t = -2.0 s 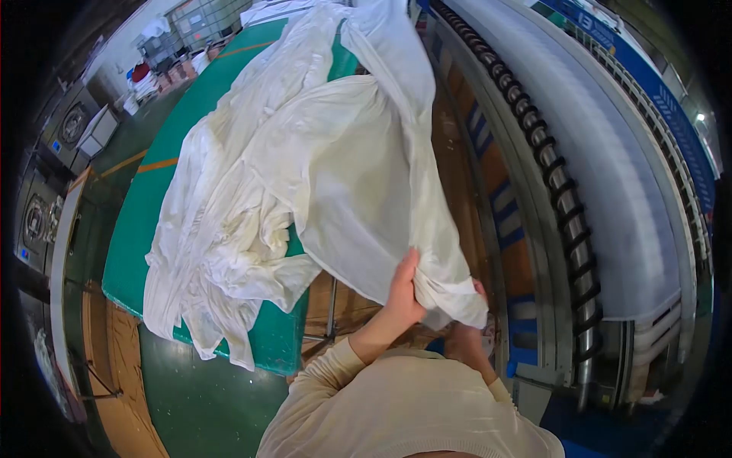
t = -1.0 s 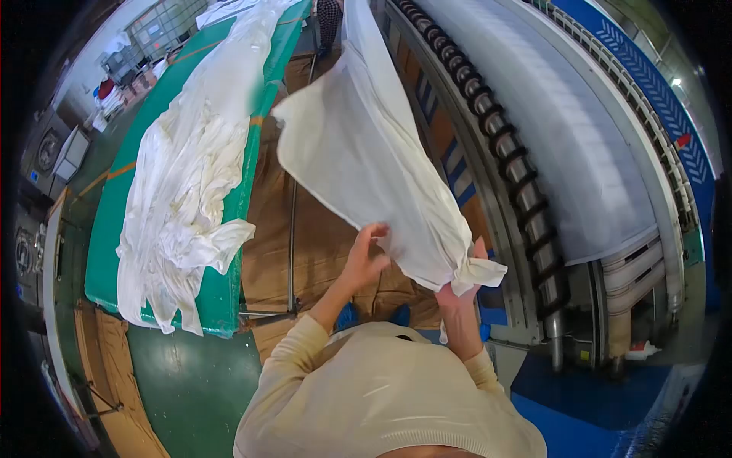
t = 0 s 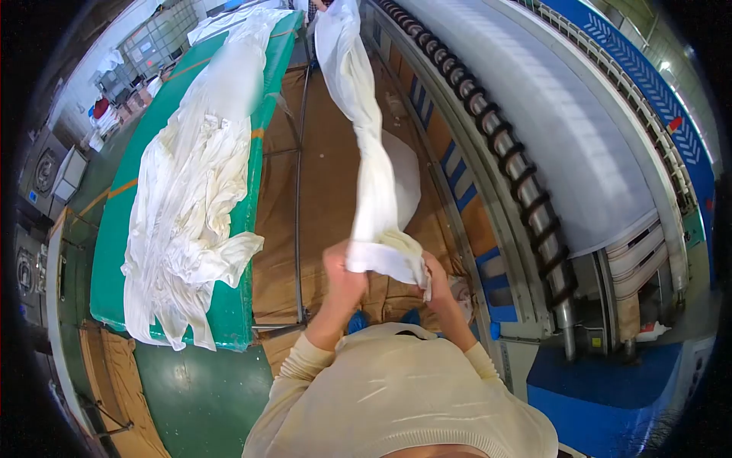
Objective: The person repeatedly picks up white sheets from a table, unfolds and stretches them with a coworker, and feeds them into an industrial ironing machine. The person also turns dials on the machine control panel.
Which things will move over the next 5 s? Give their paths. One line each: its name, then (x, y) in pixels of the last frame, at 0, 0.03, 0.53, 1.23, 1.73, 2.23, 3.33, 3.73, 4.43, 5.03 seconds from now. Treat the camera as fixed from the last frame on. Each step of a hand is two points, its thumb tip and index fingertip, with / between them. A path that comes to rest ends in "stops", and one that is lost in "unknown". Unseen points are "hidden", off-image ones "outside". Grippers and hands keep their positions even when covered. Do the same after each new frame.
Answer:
white sheet: (372, 155) (366, 154) (357, 158) (343, 158) (350, 146) (376, 164) (363, 171) (364, 167) (365, 164) (370, 164)
left hand: (365, 247)/(372, 258) (355, 244)/(363, 256) (308, 261)/(313, 267) (274, 277)/(269, 271) (354, 292)/(344, 286) (349, 308)/(344, 293) (340, 304)/(333, 288) (338, 302)/(336, 287) (343, 300)/(340, 287) (344, 302)/(340, 289)
right hand: (424, 260)/(413, 256) (422, 260)/(412, 256) (429, 260)/(424, 258) (431, 244)/(419, 244) (348, 282)/(345, 287) (430, 286)/(428, 293) (429, 294)/(428, 299) (429, 296)/(432, 301) stops

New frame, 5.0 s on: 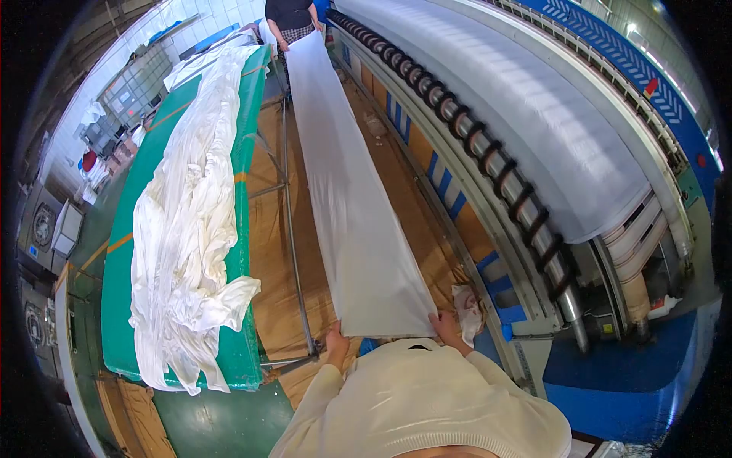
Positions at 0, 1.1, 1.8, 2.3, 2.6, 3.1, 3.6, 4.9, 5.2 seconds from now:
white sheet: (349, 195) (456, 154) (410, 129) (504, 105) stops
white sheet: hidden hidden hidden hidden (158, 231) (158, 236) (138, 219) (291, 149) (300, 131)
left hand: (346, 332)/(340, 320) (461, 282)/(466, 273) (208, 292)/(198, 287) (153, 283)/(144, 288) (148, 288)/(145, 293) (150, 294)/(144, 296) (120, 270)/(120, 279) (403, 309)/(402, 299) (390, 311)/(387, 316)
right hand: (431, 314)/(435, 314) (634, 186)/(639, 190) (507, 204)/(507, 203) (389, 288)/(389, 286) (355, 286)/(357, 286) (324, 310)/(327, 311) (320, 315)/(324, 311) (391, 250)/(379, 246) (387, 236)/(398, 211)

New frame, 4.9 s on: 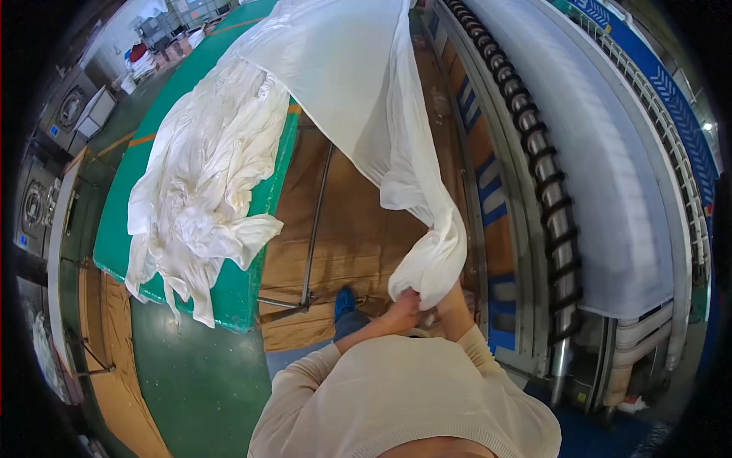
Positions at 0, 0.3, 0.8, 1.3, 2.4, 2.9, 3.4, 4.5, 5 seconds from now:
white sheet: (372, 103) (390, 88) (356, 72) (340, 107) (358, 187) (384, 194) (380, 170) (408, 132) (409, 161)
left hand: (425, 310)/(428, 300) (413, 309)/(407, 311) (363, 282)/(355, 280) (384, 304)/(387, 296) (346, 244)/(364, 254) (361, 214)/(346, 218) (336, 175)/(329, 180) (398, 212)/(389, 215) (496, 223)/(494, 205)
right hand: (439, 250)/(428, 240) (435, 229)/(455, 209) (375, 229)/(391, 202) (377, 269)/(371, 278) (417, 294)/(399, 286) (452, 359)/(437, 329) (449, 339)/(441, 320) (383, 261)/(413, 231) (485, 184)/(476, 186)

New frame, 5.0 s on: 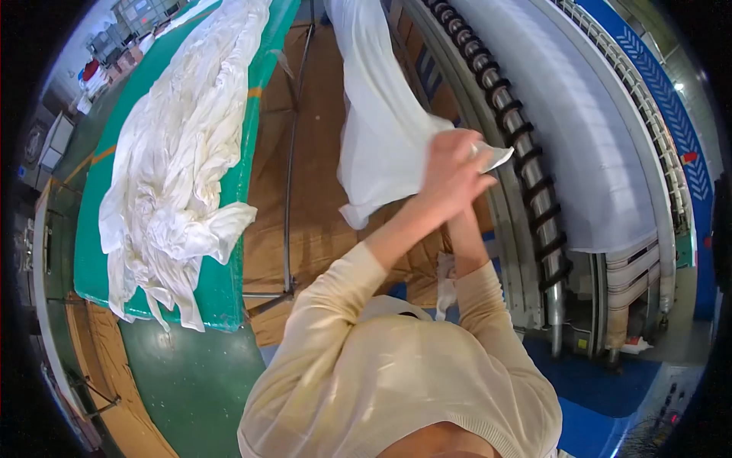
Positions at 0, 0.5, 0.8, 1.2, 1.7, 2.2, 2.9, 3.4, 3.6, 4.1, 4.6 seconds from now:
white sheet: (383, 120) (486, 155) (487, 146) (380, 144) (388, 106) (438, 131) (538, 131) (486, 103) (480, 87) (553, 68) (553, 68)
white sheet: hidden hidden hidden hidden hidden hidden hidden hidden hidden (170, 121) (115, 101)
left hand: (480, 171)/(477, 152) (408, 229)/(411, 239) (393, 241)/(396, 246) (338, 212)/(325, 225) (371, 273)/(350, 254) (392, 257)/(393, 251) (537, 272)/(536, 260) (263, 243)/(262, 245) (204, 228)/(204, 229) (146, 192)/(141, 194) (87, 136)/(93, 132)
right hand: (462, 137)/(451, 141) (624, 158)/(610, 124) (625, 172)/(611, 148) (436, 225)/(422, 234) (386, 207)/(373, 213) (498, 230)/(495, 234) (643, 218)/(644, 217) (644, 217)/(646, 223) (650, 233)/(654, 248) (532, 243)/(534, 241) (288, 178)/(284, 169)

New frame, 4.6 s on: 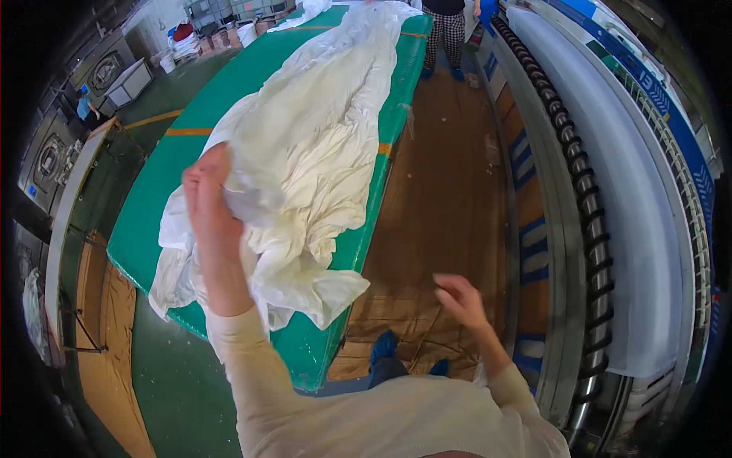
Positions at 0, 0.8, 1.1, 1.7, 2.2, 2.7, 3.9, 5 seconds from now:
white sheet: (286, 132) (495, 205) (479, 219) (495, 218) (528, 206) (513, 217) (584, 265) (543, 252)
left hand: (221, 162)/(233, 160) (327, 299)/(375, 275) (281, 225)/(299, 209) (518, 334)/(516, 327) (379, 287)/(366, 260) (483, 344)/(487, 318) (563, 306)/(557, 291) (478, 371)/(476, 346)
right hand: (448, 293)/(444, 281) (648, 336)/(647, 338) (615, 334)/(609, 339) (599, 319)/(594, 314) (603, 346)/(597, 336) (586, 368)/(562, 363) (616, 370)/(609, 356) (544, 367)/(541, 363)

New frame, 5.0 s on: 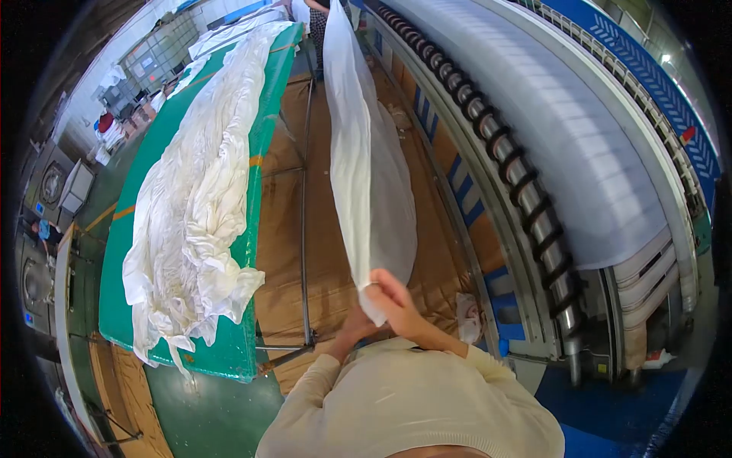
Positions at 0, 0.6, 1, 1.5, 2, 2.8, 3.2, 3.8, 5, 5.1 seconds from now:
white sheet: (364, 177) (382, 168) (375, 168) (372, 173) (374, 171) (375, 174) (376, 175) (472, 192) (450, 120) (487, 84)
left hand: (382, 323)/(371, 299) (372, 325)/(371, 317) (356, 325)/(354, 314) (350, 327)/(348, 317) (354, 325)/(350, 316) (357, 326)/(354, 313) (357, 327)/(356, 314) (505, 345)/(531, 312) (180, 268)/(170, 261) (184, 268)/(175, 262)
right hand: (371, 292)/(367, 288) (402, 303)/(403, 298) (412, 300)/(415, 301) (400, 308)/(409, 307) (403, 308)/(407, 306) (413, 305)/(416, 306) (422, 297)/(415, 309) (632, 277)/(635, 270) (567, 268)/(570, 261) (534, 283)/(536, 278)

